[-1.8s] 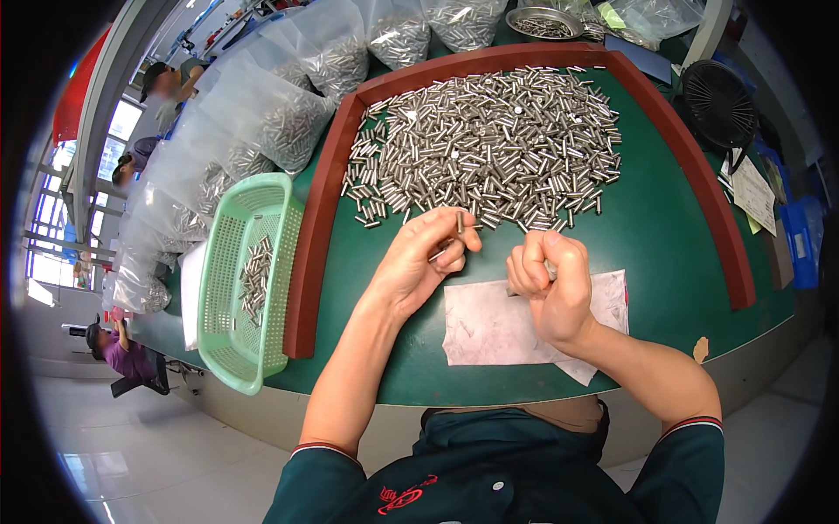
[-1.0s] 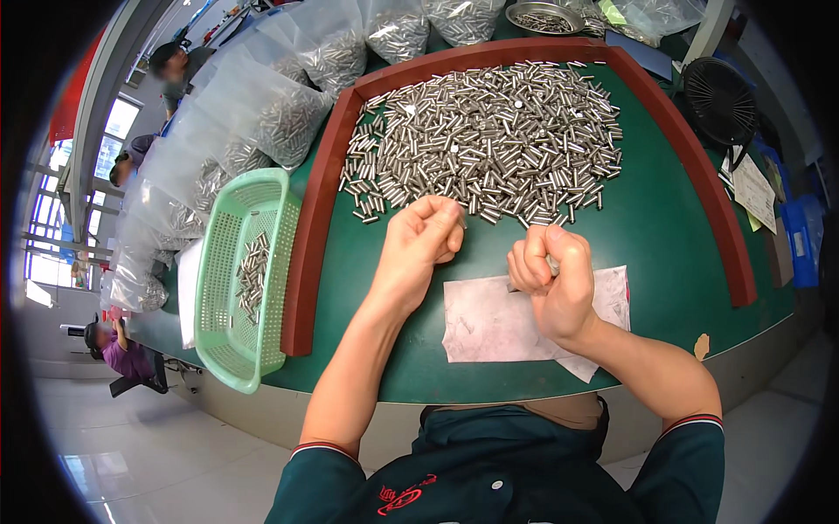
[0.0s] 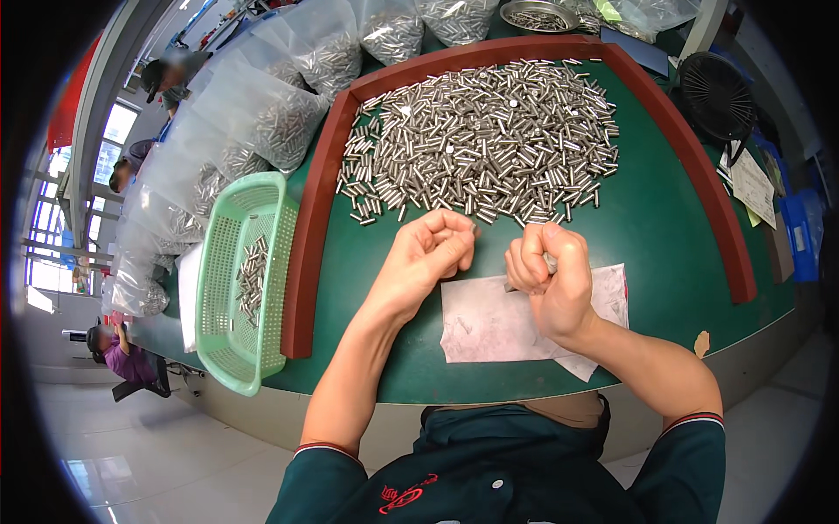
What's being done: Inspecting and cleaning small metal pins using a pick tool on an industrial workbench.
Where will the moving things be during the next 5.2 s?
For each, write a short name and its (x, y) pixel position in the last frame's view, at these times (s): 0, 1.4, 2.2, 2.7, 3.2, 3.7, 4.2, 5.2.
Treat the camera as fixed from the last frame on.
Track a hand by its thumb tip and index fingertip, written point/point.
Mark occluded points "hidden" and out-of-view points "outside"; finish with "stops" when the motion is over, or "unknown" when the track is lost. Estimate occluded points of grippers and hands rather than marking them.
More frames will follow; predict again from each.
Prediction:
small metal pin: (472, 231) (493, 295) hidden hidden hidden hidden hidden hidden
small metal pin: hidden hidden hidden hidden hidden (502, 219) (457, 216) hidden
handful of small metal pins: hidden hidden hidden (434, 263) (433, 256) (431, 249) (430, 241) hidden
left hand: (469, 239)/(472, 241) (485, 297)/(472, 297) (427, 219)/(418, 220) (436, 222)/(443, 223) (464, 241)/(460, 238) (502, 229)/(487, 224) (441, 207)/(454, 213) (439, 193)/(456, 221)
right hand: (538, 232)/(546, 275) (544, 241)/(538, 293) unknown

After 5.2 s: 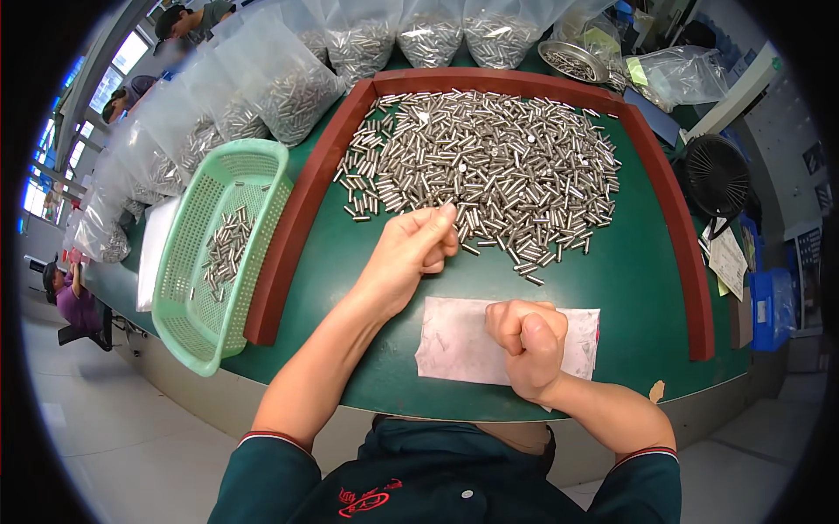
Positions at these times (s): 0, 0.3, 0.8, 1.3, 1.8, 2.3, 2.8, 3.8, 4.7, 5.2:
small metal pin: (471, 249) (473, 251) (470, 230) hidden hidden hidden hidden hidden hidden hidden
small metal pin: hidden hidden hidden hidden hidden (465, 224) (467, 232) (478, 305) stops
handful of small metal pins: hidden hidden hidden (418, 240) (425, 253) (433, 268) (432, 271) hidden hidden hidden
left hand: (447, 211)/(455, 241) (464, 252)/(461, 246) (458, 231)/(466, 227) (423, 196)/(439, 226) (473, 243)/(459, 237) (460, 230)/(465, 223) (461, 231)/(472, 231) (469, 313)/(456, 307) stops

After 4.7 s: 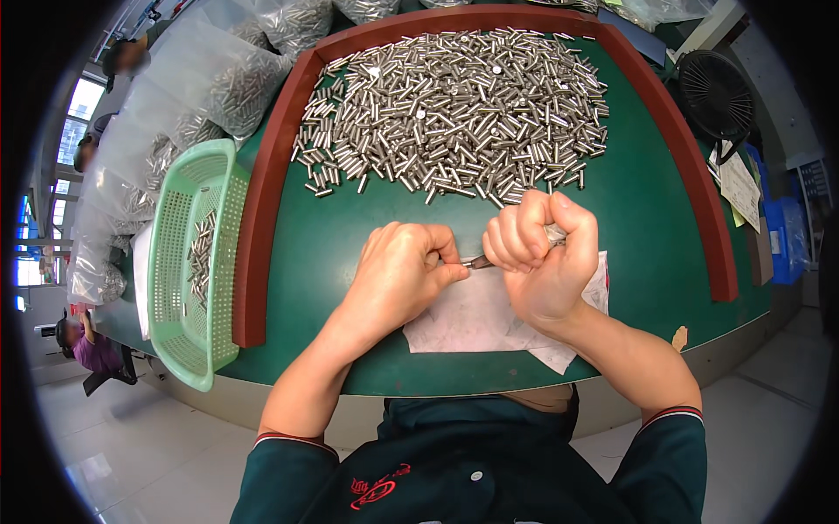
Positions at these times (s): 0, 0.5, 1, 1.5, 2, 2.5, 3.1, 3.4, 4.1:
small metal pin: hidden hidden hidden hidden hidden (361, 166) (416, 182) (415, 185) (474, 271)
left hand: (457, 274)/(438, 269) (456, 275)/(438, 270) (455, 273)/(439, 270) (229, 162)/(245, 146) (264, 167)/(254, 160) (365, 183)/(358, 162) (404, 188)/(415, 175) (404, 187)/(419, 179) (461, 281)/(446, 275)

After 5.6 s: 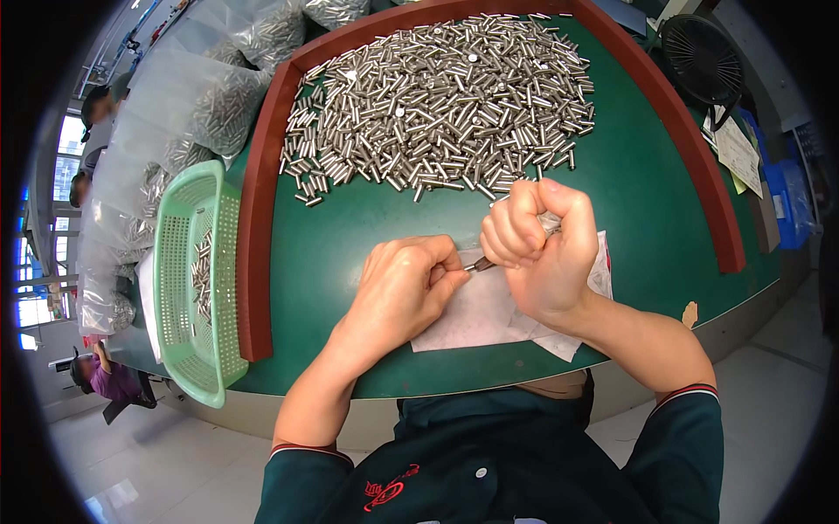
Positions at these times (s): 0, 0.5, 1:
small metal pin: (468, 269) (468, 268) (428, 216)
left hand: (453, 280)/(441, 276) (453, 279)/(441, 274) (418, 221)/(419, 215)

